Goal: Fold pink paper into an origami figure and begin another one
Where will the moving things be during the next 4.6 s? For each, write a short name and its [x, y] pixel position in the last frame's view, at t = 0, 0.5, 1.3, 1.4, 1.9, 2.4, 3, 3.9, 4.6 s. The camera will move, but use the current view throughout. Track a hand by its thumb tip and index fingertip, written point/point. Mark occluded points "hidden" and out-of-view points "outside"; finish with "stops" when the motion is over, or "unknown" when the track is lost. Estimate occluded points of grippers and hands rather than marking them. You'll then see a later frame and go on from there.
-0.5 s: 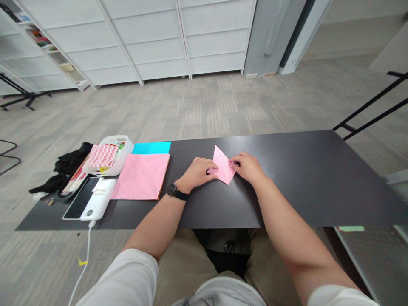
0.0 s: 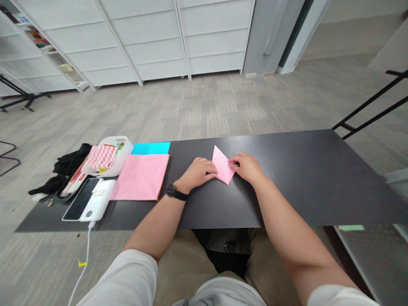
pink folded origami paper: [222, 166] [220, 165] [220, 166] [220, 167] [225, 168] [227, 172] [227, 169] [216, 161] [216, 160]
left hand: [217, 175]/[218, 176] [211, 161]/[212, 163] [210, 167]/[214, 160] [209, 165]/[213, 159] [215, 168]/[218, 157] [209, 166]/[221, 156] [215, 171]/[215, 166] [214, 171]/[213, 168] [213, 164]/[211, 148]
right hand: [231, 164]/[228, 164] [231, 154]/[225, 162] [229, 162]/[223, 161] [229, 162]/[223, 162] [232, 159]/[226, 158] [231, 164]/[225, 158] [232, 155]/[231, 147] [226, 167]/[223, 162] [218, 174]/[218, 171]

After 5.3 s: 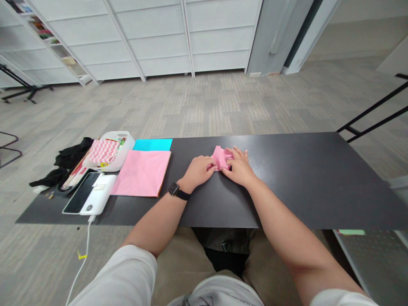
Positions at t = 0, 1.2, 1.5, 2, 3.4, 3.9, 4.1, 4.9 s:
left hand: [215, 167]/[215, 169] [222, 172]/[228, 169] [225, 176]/[227, 174] [226, 181]/[231, 172] [226, 182]/[229, 177] [228, 183]/[229, 175] [227, 182]/[229, 174] [221, 178]/[218, 170]
right hand: [222, 169]/[226, 171] [222, 163]/[223, 156] [226, 164]/[229, 145] [230, 159]/[241, 143] [246, 155]/[253, 145] [230, 162]/[225, 161] [233, 160]/[230, 159] [227, 160]/[228, 159]

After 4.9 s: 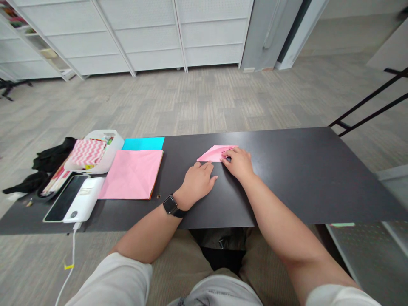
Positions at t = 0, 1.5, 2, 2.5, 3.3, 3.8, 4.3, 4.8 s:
pink folded origami paper: [216, 154] [215, 168] [217, 170] [217, 170] [217, 171] [215, 164] stops
left hand: [216, 177]/[213, 168] [204, 162]/[205, 163] [207, 166]/[210, 167] [208, 170]/[210, 166] [207, 167]/[209, 161] [210, 162]/[210, 163] [211, 171]/[213, 165] [210, 179]/[212, 171]
right hand: [222, 158]/[223, 157] [224, 162]/[215, 162] [224, 163]/[216, 165] [222, 163]/[217, 166] [222, 164]/[213, 163] [220, 162]/[214, 159] stops

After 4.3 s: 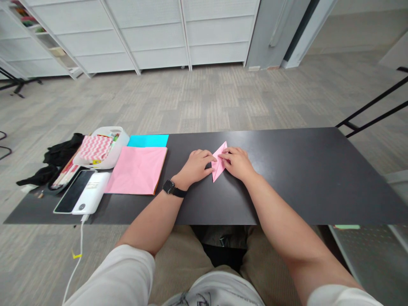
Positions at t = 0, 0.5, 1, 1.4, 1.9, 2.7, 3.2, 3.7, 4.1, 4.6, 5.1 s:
left hand: [214, 169]/[217, 163] [213, 176]/[215, 169] [209, 176]/[216, 169] [215, 177]/[217, 168] [212, 176]/[219, 171] [210, 164]/[214, 165] [212, 166]/[214, 169] [215, 165]/[214, 167] [216, 168]/[215, 170] [216, 168]/[215, 167] [217, 168]/[218, 167]
right hand: [224, 160]/[217, 157] [224, 160]/[217, 157] [223, 161]/[217, 158] [223, 162]/[217, 157] [234, 156]/[223, 150] [222, 165]/[222, 165] [220, 166]/[222, 167] [221, 165]/[222, 166] [222, 168]/[223, 169] [221, 168]/[225, 170] [223, 166]/[222, 160]

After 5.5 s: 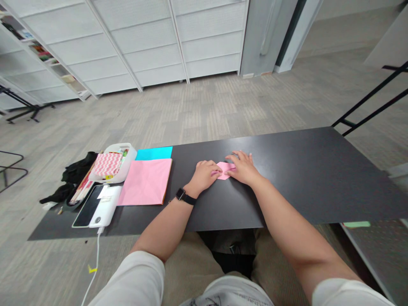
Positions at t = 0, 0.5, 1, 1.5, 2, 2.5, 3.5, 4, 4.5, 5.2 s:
left hand: [220, 173]/[222, 174] [220, 173]/[222, 173] [218, 174]/[219, 173] [220, 173]/[218, 172] [220, 174]/[220, 172] [211, 168]/[219, 169] [220, 173]/[223, 168] stops
right hand: [227, 172]/[225, 159] [231, 166]/[228, 156] [225, 172]/[223, 161] [225, 173]/[224, 161] [232, 172]/[231, 155] [226, 171]/[223, 167] [232, 171]/[224, 167] [226, 173]/[225, 173] [224, 173]/[226, 174] [226, 170]/[227, 171]

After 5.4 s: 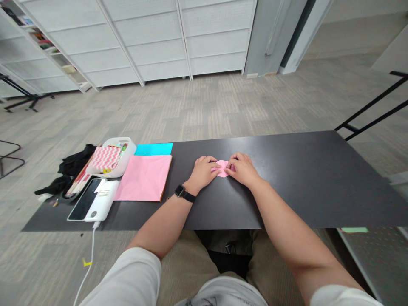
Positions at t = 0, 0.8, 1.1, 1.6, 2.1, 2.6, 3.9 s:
right hand: [226, 169]/[228, 170] [233, 169]/[234, 157] [235, 161]/[232, 157] [228, 169]/[225, 164] [228, 169]/[225, 165] [226, 171]/[223, 162] [230, 162]/[229, 163]

